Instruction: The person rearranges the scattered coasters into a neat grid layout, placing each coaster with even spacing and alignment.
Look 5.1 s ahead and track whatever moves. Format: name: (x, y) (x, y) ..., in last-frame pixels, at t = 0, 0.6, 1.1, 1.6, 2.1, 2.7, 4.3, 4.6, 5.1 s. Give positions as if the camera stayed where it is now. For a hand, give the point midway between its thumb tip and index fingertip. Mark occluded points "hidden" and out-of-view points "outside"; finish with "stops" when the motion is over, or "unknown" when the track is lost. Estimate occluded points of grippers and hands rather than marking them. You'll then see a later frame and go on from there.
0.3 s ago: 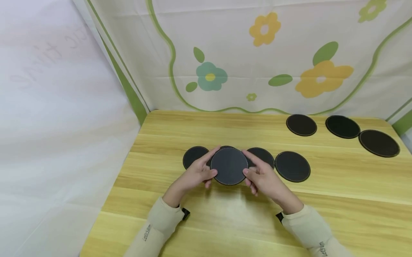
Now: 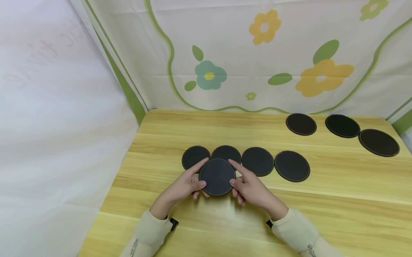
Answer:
round black coaster: (217, 177) (200, 192) (194, 192) stops
round black coaster: (301, 124) (301, 124) (301, 124) (301, 124) (301, 124) (301, 124) hidden (273, 129) (268, 127)
left hand: (207, 171) (191, 186) (184, 188) (183, 187) (184, 184) (189, 177) (251, 135) (261, 128) (259, 122)
right hand: (229, 171) (210, 187) (203, 189) (202, 188) (201, 188) (201, 192) unknown

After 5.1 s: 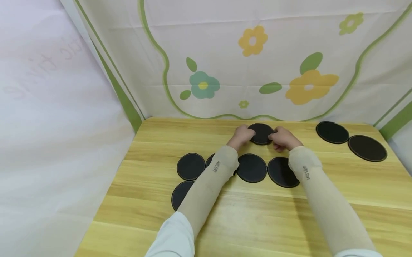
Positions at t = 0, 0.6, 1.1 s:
round black coaster: (261, 133) (258, 124) (252, 120)
left hand: (252, 129) (249, 122) (244, 117)
right hand: (271, 135) (271, 120) (265, 116)

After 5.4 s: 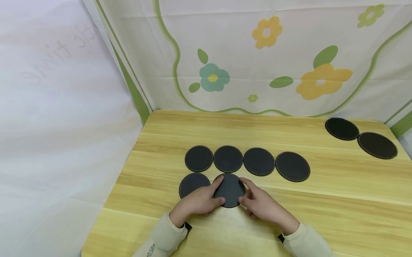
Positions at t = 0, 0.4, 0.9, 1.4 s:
left hand: (225, 189) (226, 191) (225, 199) unknown

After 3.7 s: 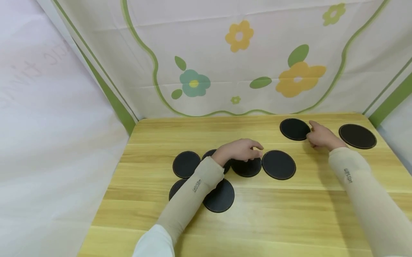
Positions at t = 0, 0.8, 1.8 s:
round black coaster: (295, 129) (274, 128) hidden
left hand: (264, 152) (262, 122) unknown
right hand: (311, 128) (291, 122) unknown

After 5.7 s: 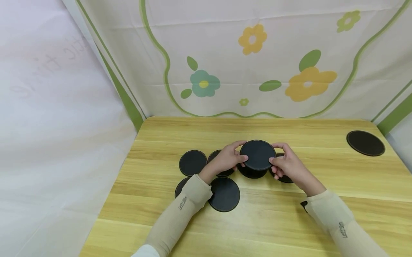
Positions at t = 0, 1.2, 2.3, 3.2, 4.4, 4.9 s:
round black coaster: (257, 155) (255, 173) (259, 197) stops
round black coaster: (366, 143) (366, 143) (366, 143) (366, 143) (359, 142) (268, 128)
left hand: (249, 149) (246, 166) (249, 189) (248, 187) (250, 185) (254, 180)
right hand: (271, 153) (269, 168) (270, 192) (269, 193) (329, 149) (296, 143)

